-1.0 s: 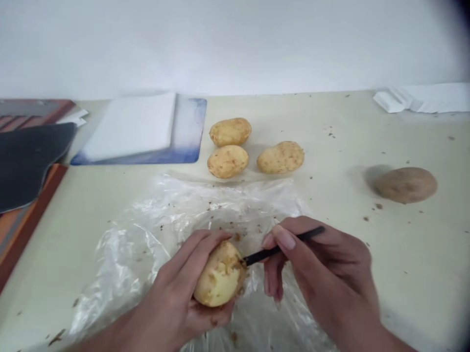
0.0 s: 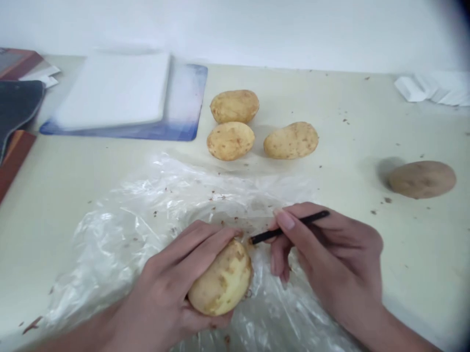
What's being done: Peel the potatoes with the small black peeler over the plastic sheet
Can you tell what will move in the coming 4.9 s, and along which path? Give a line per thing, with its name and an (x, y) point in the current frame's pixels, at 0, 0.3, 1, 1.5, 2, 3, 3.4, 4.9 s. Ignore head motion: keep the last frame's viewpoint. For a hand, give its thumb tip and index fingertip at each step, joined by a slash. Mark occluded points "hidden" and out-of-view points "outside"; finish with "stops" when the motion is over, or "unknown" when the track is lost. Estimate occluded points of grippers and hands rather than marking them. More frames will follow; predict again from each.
partly peeled potato: (222, 279) (221, 282) (219, 281) (219, 281) (219, 282) (221, 289) (220, 288) (216, 278)
small black peeler: (289, 227) (287, 226) (285, 228) (287, 232) (285, 230) (278, 244) (278, 242) (301, 237)
left hand: (234, 297)/(236, 236) (236, 300)/(237, 235) (230, 293)/(235, 235) (232, 296)/(236, 236) (234, 303)/(236, 238) (233, 310)/(238, 242) (233, 303)/(235, 241) (233, 291)/(236, 235)
right hand: (281, 224)/(276, 238) (279, 225)/(274, 239) (275, 225)/(270, 241) (275, 225)/(269, 243) (273, 222)/(268, 245) (269, 222)/(267, 250) (273, 217)/(272, 249) (288, 230)/(283, 257)

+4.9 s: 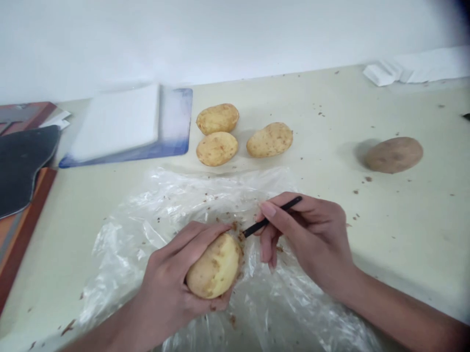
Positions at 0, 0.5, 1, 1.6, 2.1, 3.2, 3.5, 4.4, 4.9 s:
partly peeled potato: (215, 266) (213, 264) (214, 258) (183, 264) (153, 283) (175, 265) stops
small black peeler: (272, 216) (264, 219) (280, 203) (283, 190) (279, 188) (282, 211) (286, 202) (298, 169) (289, 168)
left hand: (233, 278)/(229, 227) (232, 279)/(227, 229) (233, 265)/(231, 227) (216, 287)/(199, 216) (186, 302)/(170, 234) (253, 233)/(229, 210) (243, 229)/(224, 220) (268, 209)/(256, 189) (257, 200)/(245, 189)
right hand: (261, 212)/(258, 233) (255, 209)/(253, 233) (275, 188)/(272, 202) (281, 172)/(274, 186) (277, 170)/(269, 181) (277, 209)/(265, 213) (287, 194)/(274, 199) (303, 153)/(293, 161) (295, 151)/(286, 158)

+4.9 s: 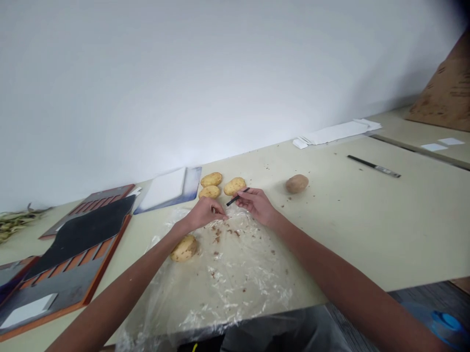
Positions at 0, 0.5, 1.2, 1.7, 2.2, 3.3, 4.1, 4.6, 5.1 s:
partly peeled potato: (184, 248) (184, 248) (184, 248) (184, 248) (184, 248) (176, 255) (178, 251) (171, 248) (171, 255)
small black peeler: (238, 197) (239, 196) (240, 191) (236, 198) (237, 203) (239, 200) (227, 210) (226, 216) (226, 214)
left hand: (229, 217)/(225, 213) (223, 210)/(220, 208) (149, 209)/(143, 231) (94, 273)/(116, 271) (173, 281)/(181, 231) (181, 276)/(192, 234) (172, 282)/(195, 243) (167, 270)/(188, 239) (161, 284)/(191, 247)
right hand: (238, 189)/(236, 193) (238, 188)/(237, 192) (238, 186)/(236, 189) (234, 190)/(232, 192) (236, 193)/(236, 202) (237, 188)/(237, 199) (225, 202)/(225, 211) (223, 207)/(226, 215) (223, 209)/(225, 213)

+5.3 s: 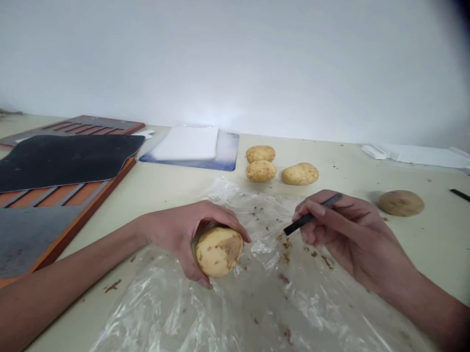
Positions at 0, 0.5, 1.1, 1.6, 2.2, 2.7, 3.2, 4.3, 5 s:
small black peeler: (313, 214) (281, 237) (270, 238) (276, 234) (277, 242) (279, 235) (273, 248) (282, 223) (281, 235)
left hand: (201, 304)/(248, 247) (208, 282)/(245, 250) (211, 279)/(246, 247) (209, 277)/(246, 248) (218, 295)/(243, 250) (214, 283)/(248, 248) (214, 283)/(243, 248) (210, 284)/(246, 247) (222, 279)/(253, 241)
right hand: (307, 209)/(303, 214) (283, 238)/(272, 234) (265, 238)/(256, 237) (278, 238)/(266, 236) (275, 250)/(253, 252) (269, 244)/(246, 257) (270, 248)/(251, 256) (271, 232)/(261, 233) (271, 234)/(264, 233)

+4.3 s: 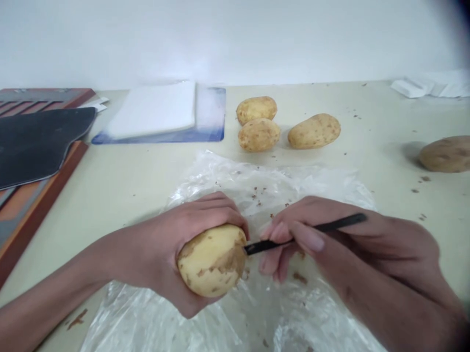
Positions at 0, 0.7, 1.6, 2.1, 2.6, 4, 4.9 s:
partly peeled potato: (212, 260) (220, 260) (231, 249) (230, 246) (222, 248) (226, 251) (224, 253)
small black peeler: (305, 234) (306, 257) (305, 260) (330, 239) (310, 219) (327, 240) (318, 235)
left hand: (204, 297)/(246, 248) (218, 288)/(255, 239) (239, 284)/(255, 224) (235, 275)/(255, 221) (226, 279)/(257, 225) (231, 279)/(254, 220) (231, 279)/(259, 223)
right hand: (284, 246)/(267, 261) (285, 251)/(273, 260) (288, 260)/(269, 264) (303, 233)/(285, 248) (293, 228)/(272, 233) (299, 229)/(281, 242) (300, 229)/(284, 240)

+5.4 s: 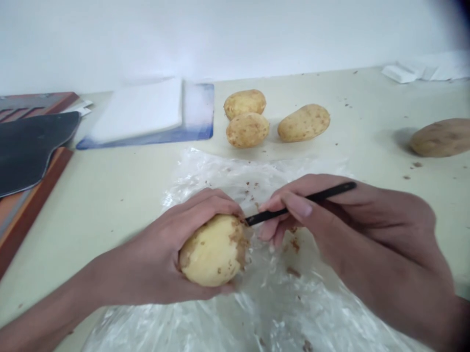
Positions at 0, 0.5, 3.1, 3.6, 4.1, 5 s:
small black peeler: (301, 203) hidden hidden (307, 229) (292, 234) (291, 209)
left hand: (233, 297)/(246, 220) (232, 311)/(250, 221) (223, 299)/(239, 233) (224, 301)/(241, 232) (226, 310)/(240, 233) (229, 304)/(242, 232)

